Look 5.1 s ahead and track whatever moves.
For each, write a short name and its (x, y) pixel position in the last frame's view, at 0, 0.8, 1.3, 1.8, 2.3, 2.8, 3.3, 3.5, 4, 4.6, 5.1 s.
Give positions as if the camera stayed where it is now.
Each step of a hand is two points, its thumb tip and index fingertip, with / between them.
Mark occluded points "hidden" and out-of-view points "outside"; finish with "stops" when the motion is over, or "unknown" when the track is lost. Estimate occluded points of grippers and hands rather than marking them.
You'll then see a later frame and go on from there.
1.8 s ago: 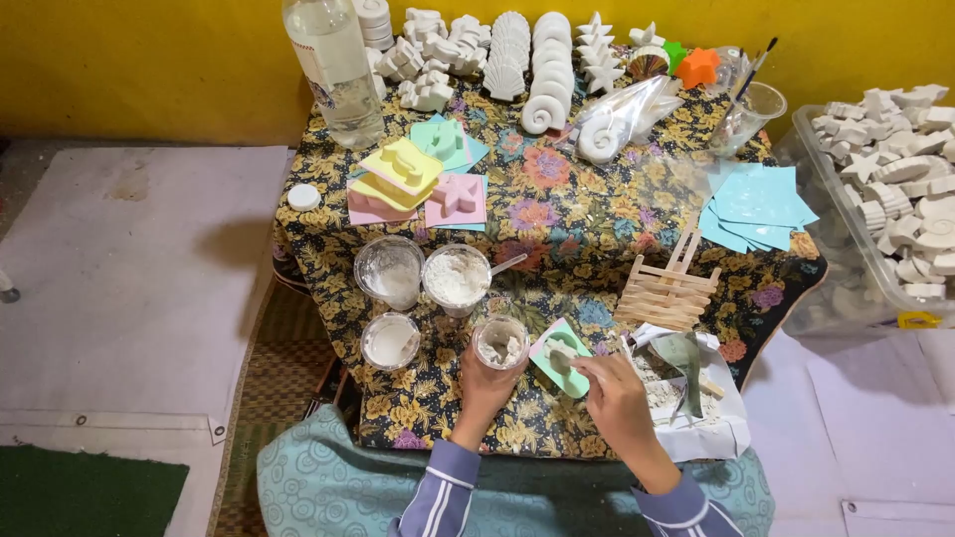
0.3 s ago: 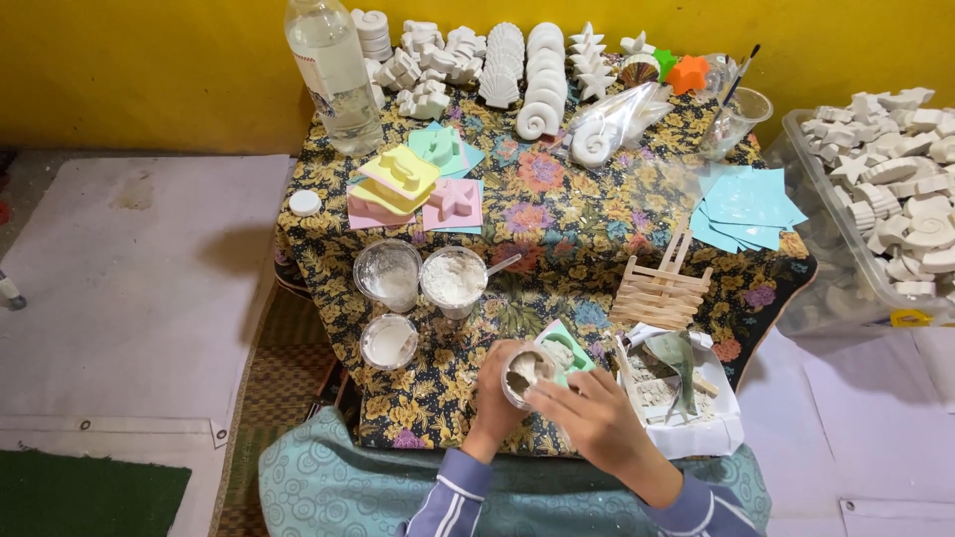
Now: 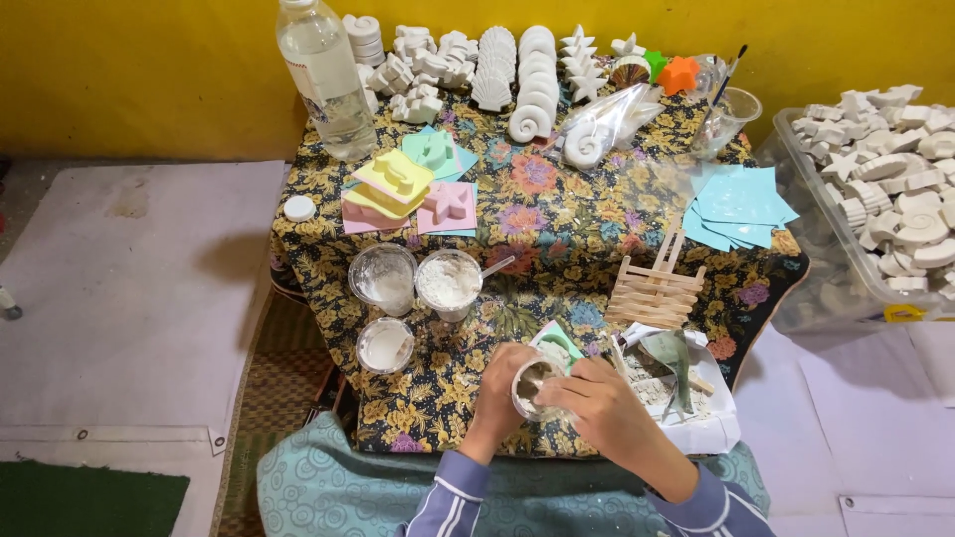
clear plastic cup of wet plaster: (537, 386) (554, 373) (556, 344) (548, 338) (527, 326) (504, 331) (507, 336) (508, 338) (510, 351) (533, 365) (547, 357)
plaster-coated small spoon: (539, 385) (563, 369) (581, 339) (580, 345) (568, 353) (570, 354) (572, 353) (573, 354) (578, 349) (538, 368) (567, 361)
left hand: (552, 378)/(540, 358) (559, 373)/(562, 345) (542, 345)/(561, 319) (524, 340)/(547, 316) (535, 352)/(528, 308) (525, 351)/(488, 312) (524, 367)/(488, 329) (522, 367)/(493, 331) (525, 369)/(507, 326) (551, 369)/(527, 337) (517, 353)/(536, 333)
right hand: (574, 391)/(543, 400) (581, 378)/(561, 377) (599, 343)/(589, 345) (612, 349)/(594, 358) (597, 356)/(581, 361) (596, 365)/(578, 357) (597, 355)/(580, 357) (595, 356)/(577, 357) (603, 361)/(588, 350) (553, 381)/(532, 376) (575, 360)/(564, 357)

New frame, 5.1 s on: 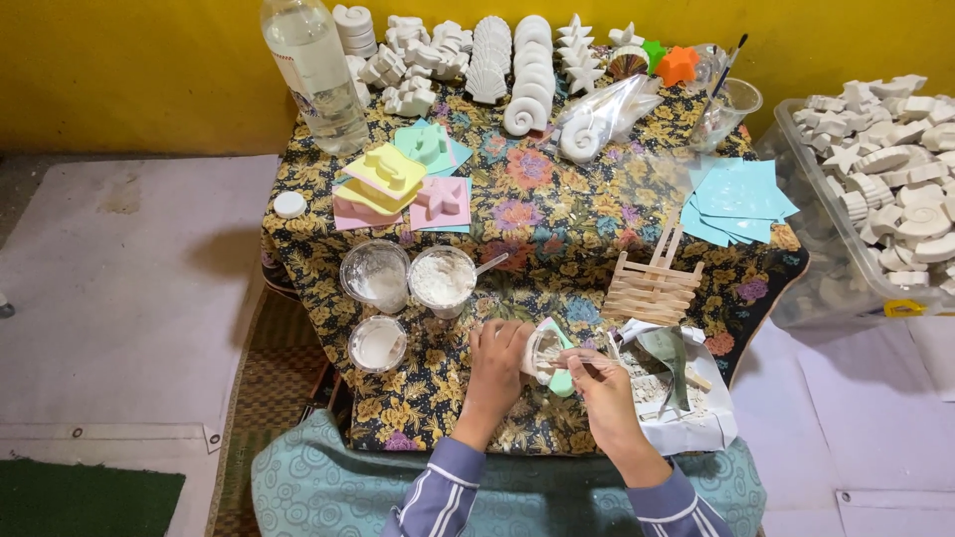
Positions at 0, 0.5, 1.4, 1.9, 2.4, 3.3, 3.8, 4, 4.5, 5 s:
clear plastic cup of wet plaster: (542, 355) (527, 346) (460, 342) (460, 345) (460, 345) (461, 346) (461, 344) (460, 344) (462, 347) (498, 394)
plaster-coated small spoon: (561, 359) (569, 357) (582, 342) (571, 355) (566, 354) (560, 347) (563, 341) (567, 329) (567, 336) (507, 395)
left hand: (511, 351)/(531, 331) (517, 361)/(513, 322) (484, 365)/(441, 331) (484, 367)/(442, 332) (483, 369)/(437, 337) (481, 370)/(443, 335) (482, 369)/(441, 333) (481, 368)/(440, 333) (484, 372)/(444, 334) (519, 385)/(494, 363)
right hand: (570, 358)/(559, 356) (592, 362)/(582, 351) (609, 359)/(597, 347) (608, 369)/(587, 363) (604, 361)/(583, 354) (581, 340)/(569, 345) (585, 334)/(573, 338) (592, 330)/(578, 333) (586, 331)/(573, 335) (522, 411)/(508, 405)

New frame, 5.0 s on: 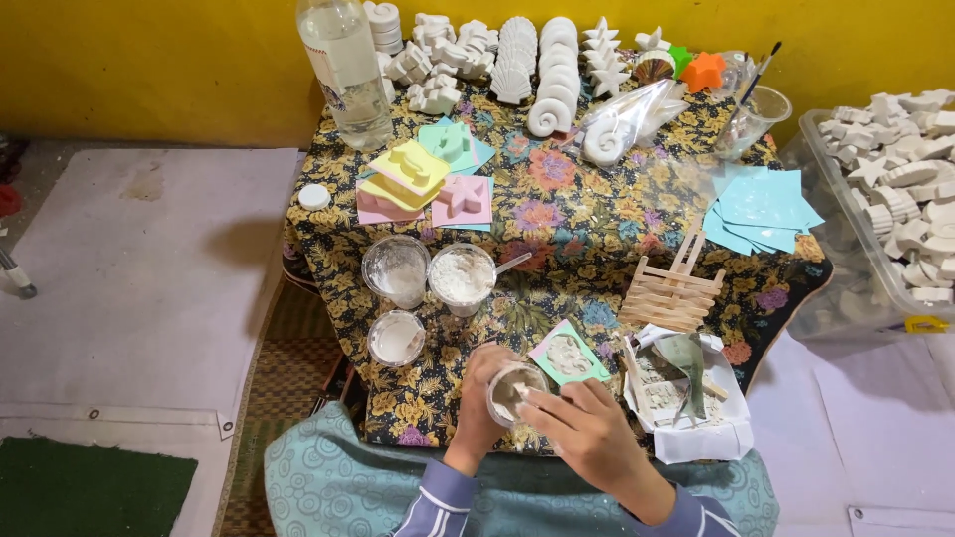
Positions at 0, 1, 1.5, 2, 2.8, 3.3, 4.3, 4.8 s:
clear plastic cup of wet plaster: (515, 392) (470, 348) (466, 349) (467, 349) (470, 350) (468, 347) (459, 337) (459, 337)
plaster-coated small spoon: (525, 394) (595, 346) (587, 350) (581, 344) (580, 347) (594, 335) (634, 361) (634, 361)
left hand: (536, 385)/(512, 361) (495, 367)/(448, 333) (491, 372)/(444, 340) (490, 373)/(437, 343) (491, 371)/(452, 336) (490, 368)/(447, 336) (480, 380)/(420, 354) (542, 351)/(542, 342)
right hand: (539, 410)/(526, 404) (623, 374)/(617, 362) (610, 366)/(598, 353) (610, 359)/(596, 345) (608, 362)/(593, 352) (619, 351)/(610, 339) (598, 405)/(612, 389) (592, 373)/(599, 355)

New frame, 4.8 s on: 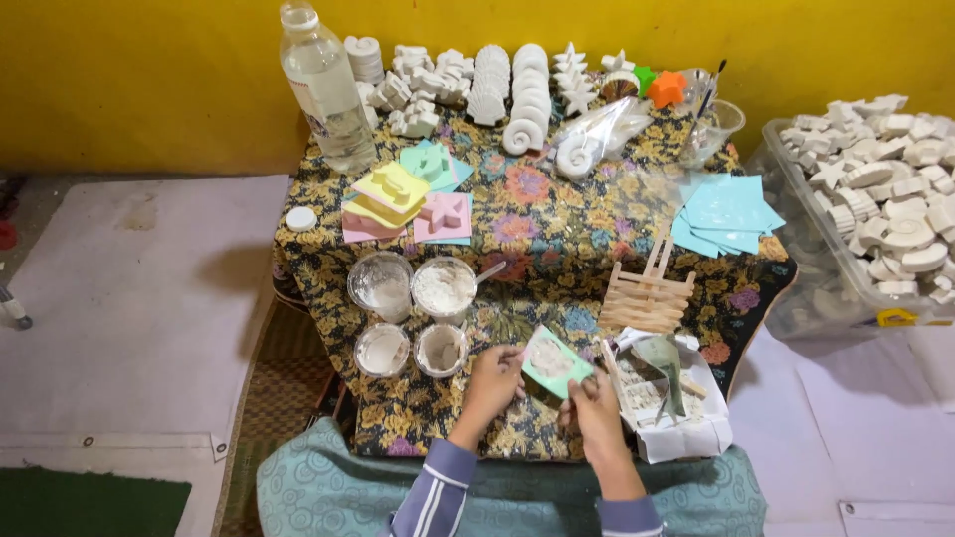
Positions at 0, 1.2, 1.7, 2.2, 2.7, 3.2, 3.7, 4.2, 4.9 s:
green silicone mold with pink edge: (554, 362) (535, 366) (535, 361) (532, 364) (528, 356) stops
left hand: (522, 361)/(523, 353) (503, 373)/(505, 369) (503, 372)/(510, 372) (509, 371)/(516, 374) (506, 356)/(512, 362) (507, 356)/(515, 360) (509, 358)/(512, 361) (501, 358)/(501, 355) (499, 354)/(501, 345)
right hand: (571, 381)/(578, 364) (565, 372)/(574, 357) (569, 367)/(567, 354) (559, 370)/(554, 353) (555, 366)/(553, 352) (561, 364)/(558, 351) (557, 365)/(554, 353) (558, 370)/(559, 360) (559, 367)/(554, 354)

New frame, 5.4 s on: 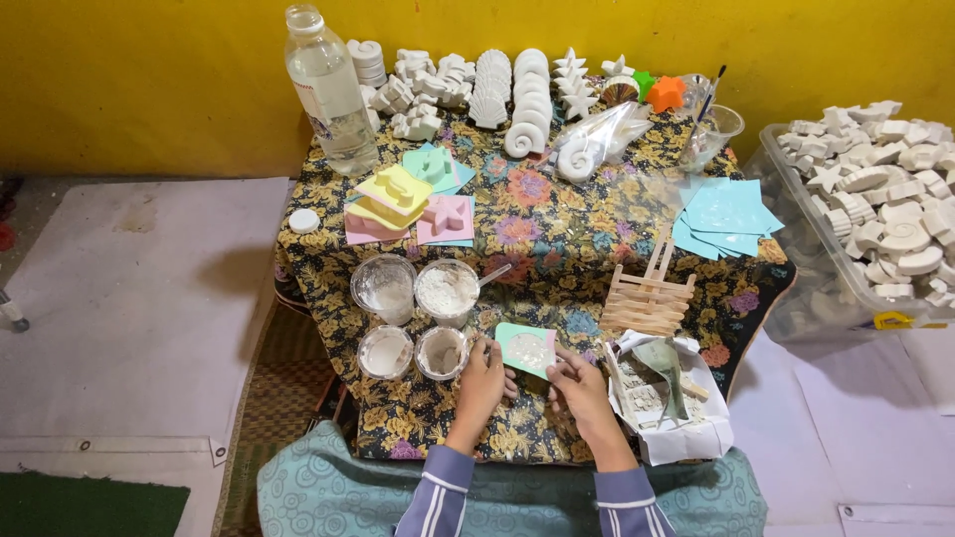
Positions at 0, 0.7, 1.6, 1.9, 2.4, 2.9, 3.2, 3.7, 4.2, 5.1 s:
green silicone mold with pink edge: (527, 349) (530, 348) (538, 345) (553, 352) (551, 350) (542, 344) stops
woven popsicle-stick fan: (646, 301) (646, 301) (646, 301) (646, 301) (651, 304) (678, 307) (641, 353) (650, 327) (662, 356) (640, 372)
left hand: (498, 348)/(504, 350) (498, 350)/(508, 356) (492, 347)/(514, 336) (521, 354)/(547, 344) (530, 364)/(533, 349) (524, 360)/(536, 344) (522, 356)/(538, 341) (521, 358)/(533, 341) (519, 354)/(533, 341) (519, 350)/(534, 333)
right hand: (546, 372)/(553, 344) (561, 366)/(559, 359) (573, 359)/(569, 345) (587, 367)/(584, 348) (674, 298)/(684, 276) (694, 328)/(701, 348) (684, 365)/(691, 369) (655, 350)/(662, 339) (721, 336)/(710, 335) (712, 333)/(697, 342)

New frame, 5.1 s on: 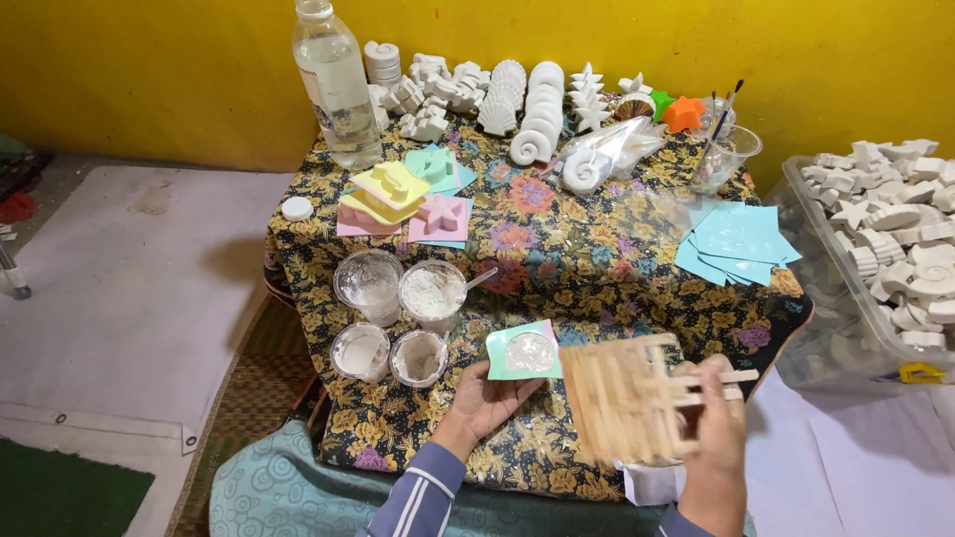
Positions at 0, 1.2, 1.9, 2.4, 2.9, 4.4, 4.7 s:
woven popsicle-stick fan: (630, 398) (643, 380) (686, 409) (646, 379) (638, 373) (684, 391) (644, 373)
right hand: (711, 362)/(695, 371) (744, 373)/(723, 383) (749, 375)/(716, 387) (743, 372)/(722, 379) (726, 370)/(714, 384) (789, 383)/(739, 382) (760, 369)/(723, 378)

